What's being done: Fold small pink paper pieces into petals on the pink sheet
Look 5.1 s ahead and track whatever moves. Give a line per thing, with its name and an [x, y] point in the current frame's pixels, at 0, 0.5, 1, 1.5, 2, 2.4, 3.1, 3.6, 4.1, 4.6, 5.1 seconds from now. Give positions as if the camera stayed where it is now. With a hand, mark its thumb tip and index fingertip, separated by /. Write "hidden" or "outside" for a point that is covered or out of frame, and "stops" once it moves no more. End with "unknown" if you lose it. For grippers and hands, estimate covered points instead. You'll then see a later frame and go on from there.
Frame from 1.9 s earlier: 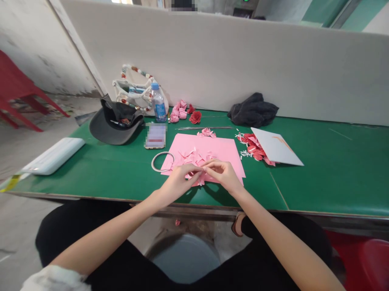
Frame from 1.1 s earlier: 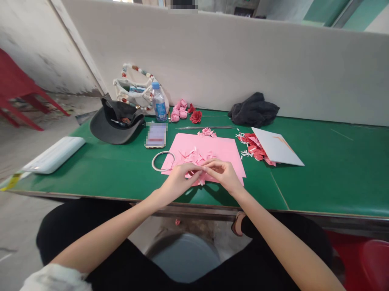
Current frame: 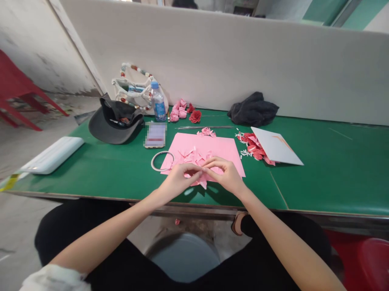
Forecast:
folded pink paper petal: [201, 178] [202, 178] [201, 178] [200, 177] [200, 178] [198, 176] [203, 177] [200, 171] [200, 169] stops
left hand: [203, 173]/[207, 173] [203, 174]/[207, 173] [202, 174]/[207, 174] [201, 173]/[206, 173] [201, 174]/[204, 175] [201, 172]/[205, 168] [201, 174]/[207, 170] [200, 167]/[201, 161] [204, 170]/[201, 167] [202, 171]/[200, 168] [203, 170]/[200, 162]
right hand: [204, 170]/[202, 171] [206, 169]/[203, 170] [204, 171]/[202, 174] [205, 169]/[203, 173] [211, 165]/[209, 168] [257, 147]/[255, 150] [206, 169]/[206, 170] [199, 179]/[200, 171] [206, 170]/[205, 163] [207, 174]/[203, 172] [205, 168]/[202, 169]

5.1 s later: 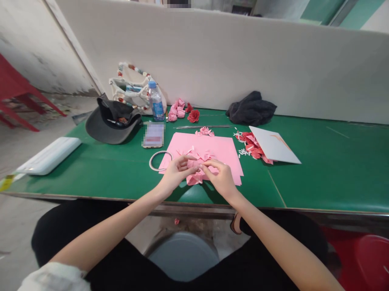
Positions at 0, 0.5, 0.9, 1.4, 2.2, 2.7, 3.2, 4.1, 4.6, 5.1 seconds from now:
folded pink paper petal: [195, 167] [195, 167] [194, 167] [193, 168] [200, 171] [198, 172] [197, 174] [192, 173] [192, 177] [192, 177]
folded pink paper petal: hidden hidden hidden hidden hidden hidden [176, 166] [176, 166] [178, 169] [190, 169]
left hand: [200, 169]/[197, 161] [199, 168]/[196, 161] [199, 169]/[197, 162] [200, 171]/[201, 163] [203, 174]/[201, 171] [204, 178]/[202, 168] [201, 182]/[206, 174] [182, 166]/[186, 162] [185, 170]/[186, 169] [199, 171]/[197, 173]
right hand: [202, 167]/[199, 168] [203, 167]/[199, 168] [213, 159]/[212, 162] [258, 153]/[252, 152] [205, 175]/[202, 170] [200, 175]/[201, 173] [202, 169]/[204, 178] [197, 180]/[198, 183] [206, 165]/[204, 168] [204, 168]/[201, 169]

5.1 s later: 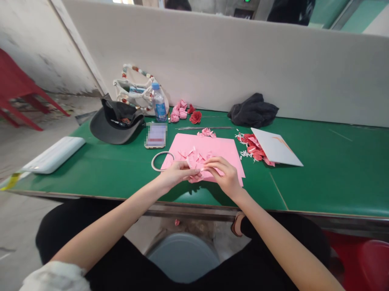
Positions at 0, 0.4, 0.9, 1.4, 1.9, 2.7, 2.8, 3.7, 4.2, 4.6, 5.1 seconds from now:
folded pink paper petal: [194, 170] [195, 168] [196, 168] [197, 168] [193, 166] [196, 167] [196, 167] [194, 171] [201, 176] [204, 173] [206, 173]
left hand: [203, 172]/[200, 174] [202, 172]/[202, 174] [204, 173]/[204, 176] [204, 173]/[204, 175] [201, 169]/[198, 171] [205, 177]/[199, 176] [205, 175]/[201, 176] [203, 169]/[201, 179] [211, 185]/[209, 190] [207, 173]/[206, 178] [208, 172]/[208, 176]
right hand: [208, 169]/[204, 170] [204, 169]/[202, 171] [205, 171]/[202, 172] [205, 171]/[203, 173] [217, 156]/[215, 158] [208, 165]/[206, 169] [209, 163]/[207, 166] [255, 147]/[254, 151] [201, 175]/[198, 169] [207, 167]/[211, 163] [206, 168]/[204, 169]

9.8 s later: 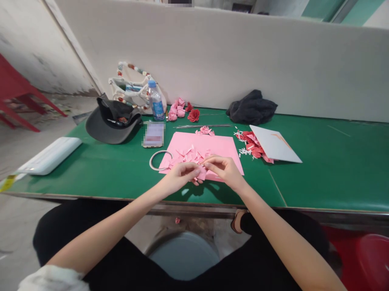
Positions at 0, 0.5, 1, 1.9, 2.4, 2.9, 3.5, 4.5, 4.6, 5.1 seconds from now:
right hand: [205, 166]/[203, 168] [205, 167]/[201, 168] [205, 167]/[202, 167] [205, 168]/[202, 169] [206, 168]/[203, 170] [205, 171]/[198, 169] [205, 169]/[201, 171] [259, 145]/[251, 143] [262, 146]/[254, 145] [232, 147]/[228, 143]

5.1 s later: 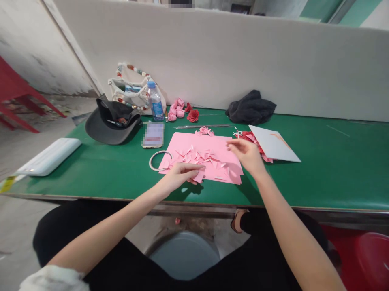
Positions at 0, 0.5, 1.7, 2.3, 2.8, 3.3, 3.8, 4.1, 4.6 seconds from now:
folded pink paper petal: hidden hidden [182, 163] [182, 163] [183, 163] [190, 166] stops
left hand: [201, 174]/[206, 168] [201, 171]/[204, 169] [189, 162]/[190, 162] [185, 159]/[188, 159] [191, 160]/[194, 161] [196, 171]/[197, 164] [199, 171]/[198, 162] [199, 171]/[197, 166] [199, 171]/[196, 161]
right hand: [230, 147]/[227, 143] [202, 172]/[204, 170] [212, 160]/[208, 160] [218, 158]/[214, 156] [221, 154]/[215, 150] [203, 172]/[196, 170] [201, 167]/[199, 167] stops

